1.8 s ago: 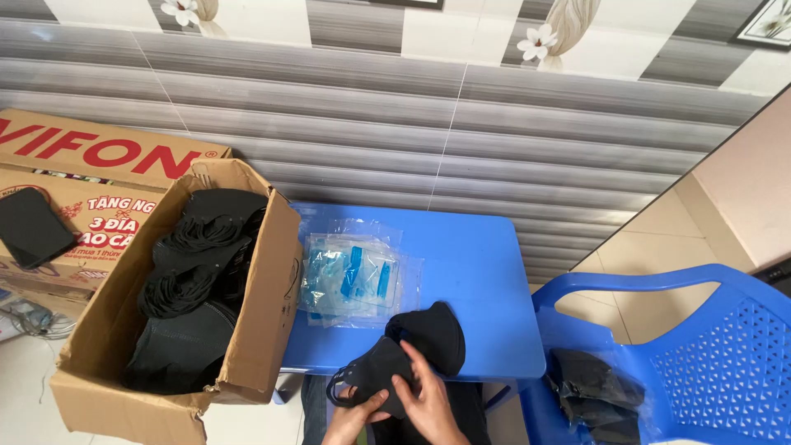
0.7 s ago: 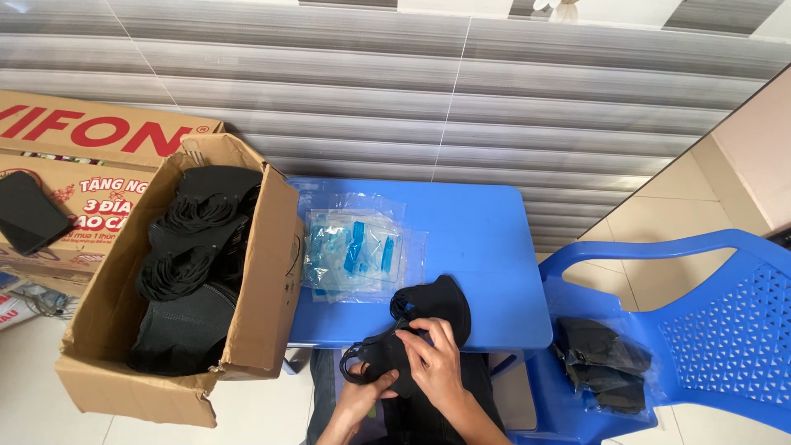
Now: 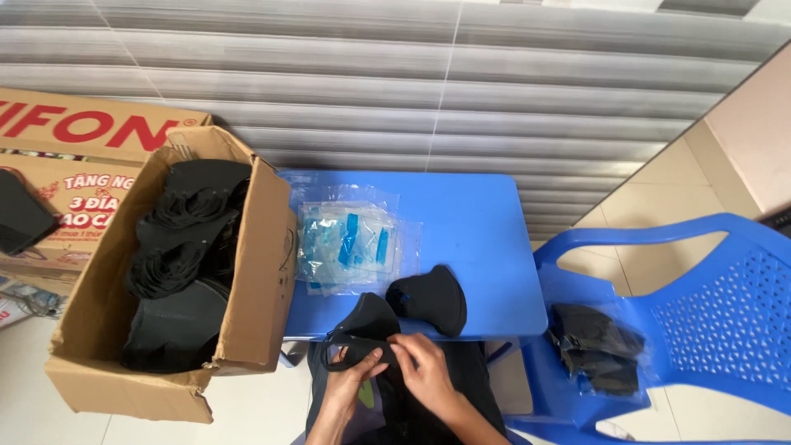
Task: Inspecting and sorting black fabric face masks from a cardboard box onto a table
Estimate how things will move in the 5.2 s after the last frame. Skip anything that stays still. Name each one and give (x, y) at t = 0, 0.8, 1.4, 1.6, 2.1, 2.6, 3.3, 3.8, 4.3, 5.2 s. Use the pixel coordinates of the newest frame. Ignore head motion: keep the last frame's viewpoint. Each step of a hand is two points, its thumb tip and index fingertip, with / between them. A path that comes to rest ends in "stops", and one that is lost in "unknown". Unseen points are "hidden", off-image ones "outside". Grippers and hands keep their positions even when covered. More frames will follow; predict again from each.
small bunch of black face masks: (368, 324) (352, 334) (356, 332) (361, 328) (375, 338) (378, 323) (362, 324) (344, 334) (353, 335) (382, 346)
black face mask: (366, 351) (426, 295) (427, 295) (427, 295) (433, 298) (433, 298) (433, 298) hidden hidden hidden
black face mask: hidden hidden hidden hidden hidden (363, 346) (370, 351) (425, 294) (427, 296) (432, 303)
left hand: (380, 350)/(376, 344) (362, 350)/(356, 338) (363, 348)/(361, 338) (367, 342)/(366, 333) (386, 353)/(384, 348) (384, 355)/(383, 346) (369, 353)/(368, 349) (349, 352)/(348, 347) (361, 352)/(351, 342) (387, 363)/(384, 361)
right hand: (396, 346)/(391, 341) (447, 312)/(458, 292) (446, 313)/(452, 295) (447, 313)/(454, 293) (404, 329)/(404, 305) (392, 345)/(388, 335) (394, 340)/(390, 337) (446, 307)/(457, 289) (447, 312)/(456, 288) (414, 344)/(412, 328)

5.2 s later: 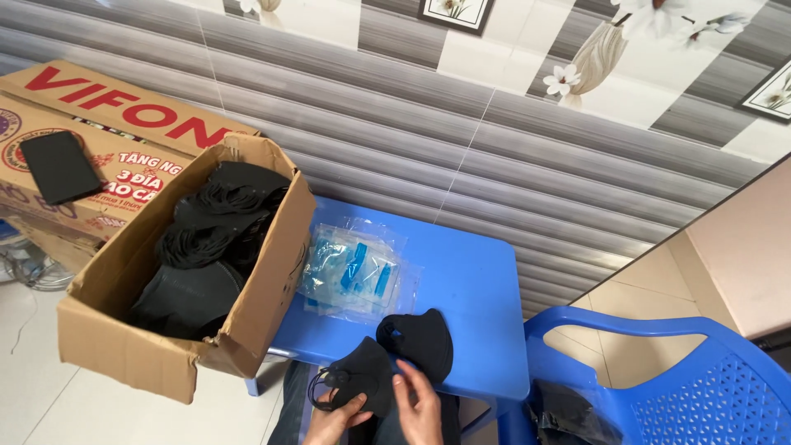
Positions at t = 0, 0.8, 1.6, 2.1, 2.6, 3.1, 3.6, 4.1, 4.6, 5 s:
small bunch of black face masks: (363, 377) (373, 365) (360, 368) (348, 367) stops
black face mask: hidden hidden (364, 393) (413, 330) (414, 329) (415, 325) (419, 341) stops
left hand: (365, 395)/(362, 393) (376, 382)/(375, 387) (366, 401)/(364, 391) (353, 385)/(349, 386) (352, 391)/(347, 389) (348, 380)/(343, 380) (349, 387)/(341, 374) (350, 390)/(348, 376) (349, 393)/(346, 380) (351, 396)/(346, 382)
right hand: (397, 378)/(397, 362) (398, 390)/(408, 358) (389, 388)/(386, 381) (428, 344)/(440, 331) (430, 343)/(445, 327) (430, 339)/(440, 324) (383, 386)/(384, 363) (370, 397)/(376, 370) (360, 403)/(363, 391) (367, 397)/(368, 386)

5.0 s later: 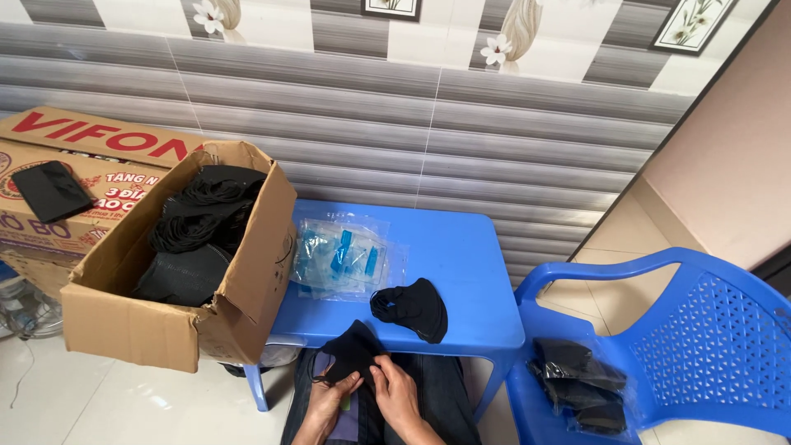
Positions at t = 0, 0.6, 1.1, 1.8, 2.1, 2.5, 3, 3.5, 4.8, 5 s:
black face mask: (350, 355) (414, 295) (413, 298) (409, 299) (409, 300) (409, 301) (414, 305) (414, 305) hidden hidden
left hand: (359, 374)/(352, 364) (346, 363)/(346, 363) (345, 362)/(345, 360) (346, 360)/(347, 358) (346, 364)/(346, 360) (348, 363)/(344, 367) (347, 361)/(346, 357) (348, 361)/(347, 359) (373, 338)/(373, 330) (390, 315)/(379, 279)
right hand: (373, 367)/(373, 359) (432, 307)/(438, 298) (432, 308)/(433, 310) (431, 314)/(436, 312) (429, 316)/(429, 305) (431, 315)/(430, 303) (401, 336)/(399, 329) (369, 357)/(372, 349) (410, 315)/(437, 305) (411, 315)/(425, 300)

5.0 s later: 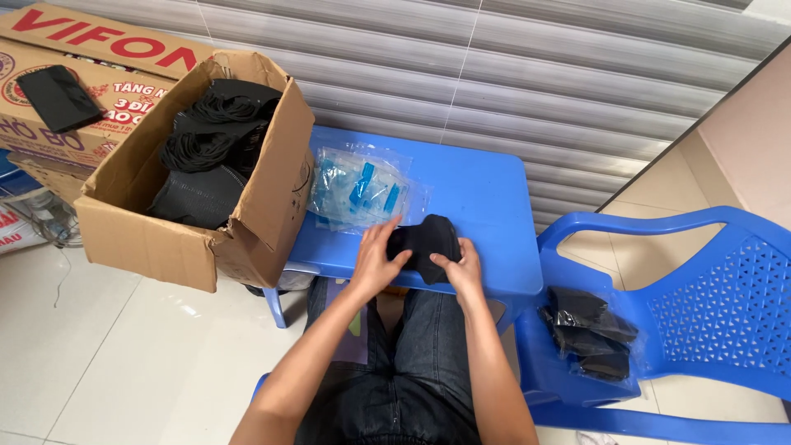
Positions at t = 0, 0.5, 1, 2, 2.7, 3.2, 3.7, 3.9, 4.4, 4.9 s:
stack of black face masks: (426, 245) (426, 243) (425, 245) (430, 242) (404, 273) (452, 263) (448, 258) (444, 245) (420, 244) (428, 236)
clear plastic bag with blue strip: hidden hidden hidden hidden hidden (380, 193) (384, 210) (385, 206) (388, 206) (411, 213)
left hand: (409, 254)/(400, 217) (422, 258)/(431, 214) (424, 257)/(437, 223) (420, 247)/(394, 206) (390, 247)/(396, 256) (417, 234)/(407, 218) (406, 243)/(399, 231) (399, 236)/(397, 236) (391, 232)/(391, 231) (415, 263)/(427, 232)
right hand: (429, 256)/(445, 242) (426, 260)/(441, 237) (434, 261)/(443, 237) (438, 258)/(451, 242) (403, 276)/(415, 261) (458, 267)/(463, 269) (454, 263)/(472, 263) (447, 242)/(463, 239) (421, 241)/(431, 234) (426, 237)/(433, 223)

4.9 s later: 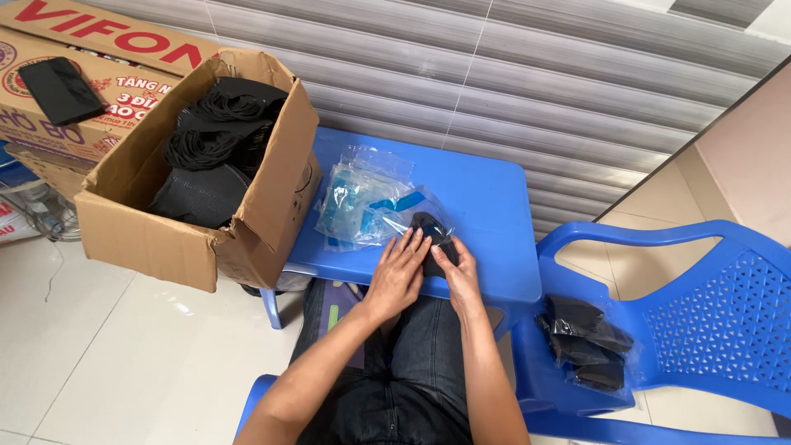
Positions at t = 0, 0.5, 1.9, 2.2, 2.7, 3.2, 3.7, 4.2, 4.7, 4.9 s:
stack of black face masks: (433, 242) (429, 247) (430, 265) (413, 289) (390, 276) (446, 254) (464, 264) (588, 348) stops
clear plastic bag with blue strip: (415, 219) (430, 220) (429, 260) (409, 289) (403, 271) (451, 245) (474, 253) (593, 345) stops
left hand: (418, 269)/(432, 239) (377, 244)/(377, 229) (427, 302)/(419, 287) (385, 271)/(383, 245) (382, 262)/(384, 262) (391, 271)/(372, 247) (396, 321)/(395, 299) (385, 313)/(388, 298) (378, 315)/(383, 300) (378, 313)/(382, 299)
right hand: (429, 243)/(437, 229) (439, 244)/(449, 239) (442, 278)/(456, 262) (430, 296)/(438, 269) (431, 282)/(487, 256) (439, 272)/(483, 237) (461, 271)/(490, 258) (559, 357)/(587, 365) (559, 357)/(588, 365) (564, 353)/(594, 365)

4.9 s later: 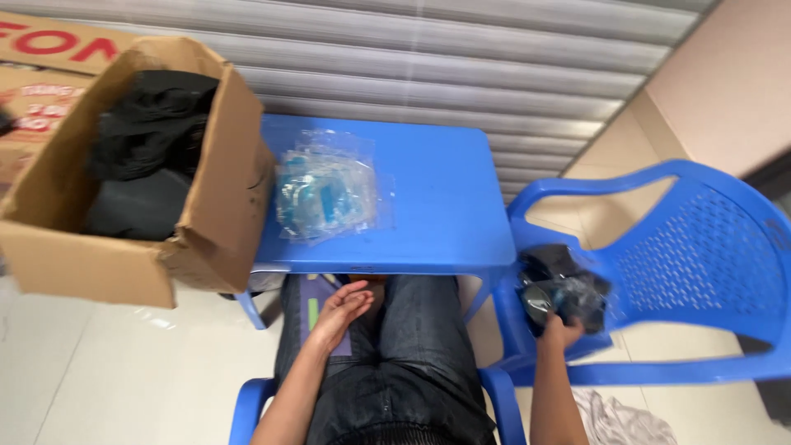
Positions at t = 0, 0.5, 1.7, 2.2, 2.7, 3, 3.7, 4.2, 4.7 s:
thick bundle of black face masks: (171, 95) (171, 95) (194, 87) (169, 3) (391, 218) (405, 227) (398, 221) (362, 255) (353, 257)
left hand: (364, 297)/(365, 283) (346, 342)/(370, 305) (187, 80)/(144, 60) outside (384, 217)/(382, 200) (393, 237)/(395, 209) (390, 244)/(372, 197) (374, 266)/(369, 264) (375, 260)/(363, 257)
right hand: (548, 306)/(576, 313) (551, 271)/(572, 252) (399, 316)/(388, 304) (401, 316)/(391, 310) (388, 241)/(427, 195) (400, 234)/(413, 211) (406, 231)/(416, 215) (378, 267)/(392, 242) (383, 277)/(384, 250)

